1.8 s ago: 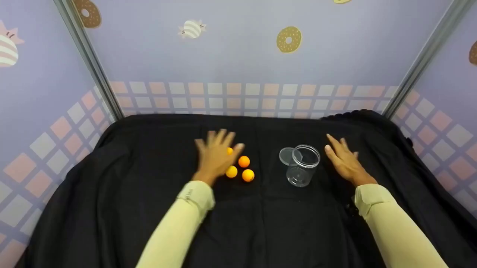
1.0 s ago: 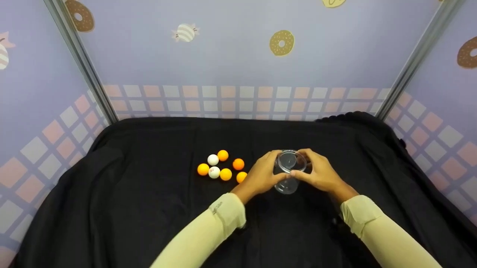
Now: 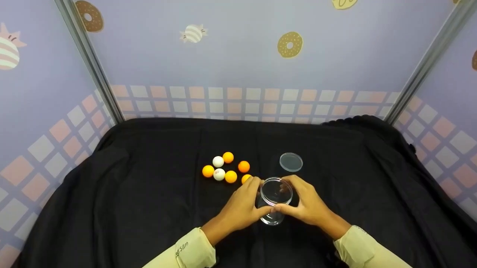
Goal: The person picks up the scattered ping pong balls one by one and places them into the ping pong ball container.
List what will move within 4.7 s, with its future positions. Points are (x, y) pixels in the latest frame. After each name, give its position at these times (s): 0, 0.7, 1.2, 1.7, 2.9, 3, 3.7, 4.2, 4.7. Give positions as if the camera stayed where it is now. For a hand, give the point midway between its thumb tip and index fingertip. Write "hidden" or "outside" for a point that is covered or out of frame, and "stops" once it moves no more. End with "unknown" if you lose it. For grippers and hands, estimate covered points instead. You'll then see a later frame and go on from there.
orange ping pong ball: (247, 179) (247, 179) (247, 179) (249, 181) (268, 174) (273, 182) (274, 187) stops
left hand: (270, 195) (269, 195) (254, 188) (250, 178) (268, 171) (273, 178) (275, 184) stops

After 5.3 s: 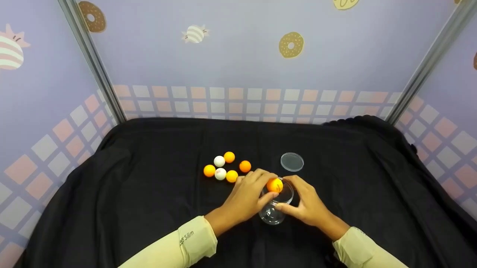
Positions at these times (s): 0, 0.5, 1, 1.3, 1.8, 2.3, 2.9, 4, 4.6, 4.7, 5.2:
orange ping pong ball: (275, 186) (282, 207) stops
orange ping pong ball: (209, 170) (209, 170) (209, 170) (209, 170) (211, 171) (210, 172) (210, 171) (271, 178) (274, 184) stops
left hand: (276, 182) (275, 182) (264, 173) (241, 162) (212, 165) (211, 170) (212, 167) (273, 175) (275, 182) stops

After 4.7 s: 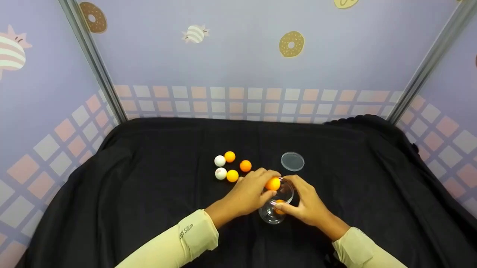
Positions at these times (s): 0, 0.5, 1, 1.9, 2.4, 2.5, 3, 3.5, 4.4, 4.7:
orange ping pong ball: (273, 184) (273, 184) (272, 184) (273, 184) (267, 204) stops
left hand: (275, 181) (275, 181) (275, 182) (275, 181) (275, 180) (275, 180) (274, 180) (263, 168) (231, 174) (231, 174)

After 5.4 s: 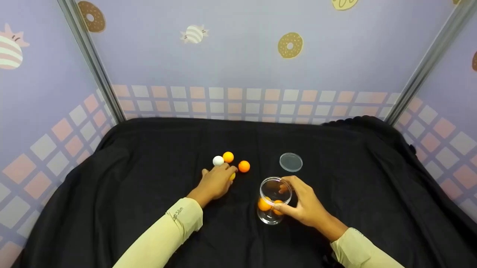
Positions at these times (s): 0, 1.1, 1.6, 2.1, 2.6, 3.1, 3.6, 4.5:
orange ping pong ball: (232, 176) (265, 176) (273, 184) (273, 184) (273, 184) (273, 184) (274, 196) (274, 196)
left hand: (232, 172) (268, 173) (275, 182) (275, 182) (275, 181) (275, 181) (275, 181) (266, 176)

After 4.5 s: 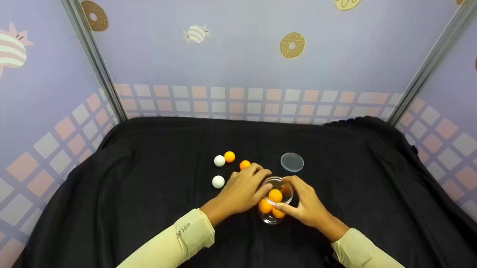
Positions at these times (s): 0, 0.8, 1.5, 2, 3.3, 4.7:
white ping pong ball: (218, 182) (218, 182) (221, 183) (223, 181) (267, 182) (275, 188)
left hand: (268, 175) (225, 177) (220, 180) (223, 178) (269, 178) (279, 185)

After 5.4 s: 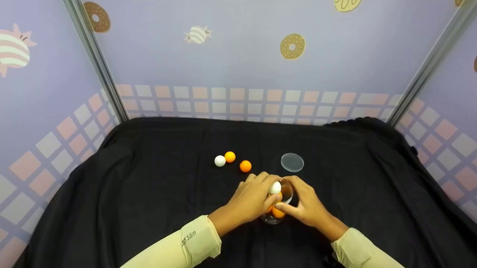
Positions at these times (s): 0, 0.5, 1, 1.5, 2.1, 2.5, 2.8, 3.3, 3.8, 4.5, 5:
white ping pong ball: (275, 188) (275, 188) (273, 207) stops
dark orange ping pong ball: (245, 166) (245, 166) (245, 166) (245, 166) (245, 166) (247, 166) (249, 166) hidden hidden (256, 168) (271, 175)
left hand: (278, 185) (278, 185) (278, 185) (278, 185) (271, 170) (256, 157) (251, 159) (246, 167) (245, 168) (260, 164) (277, 172)

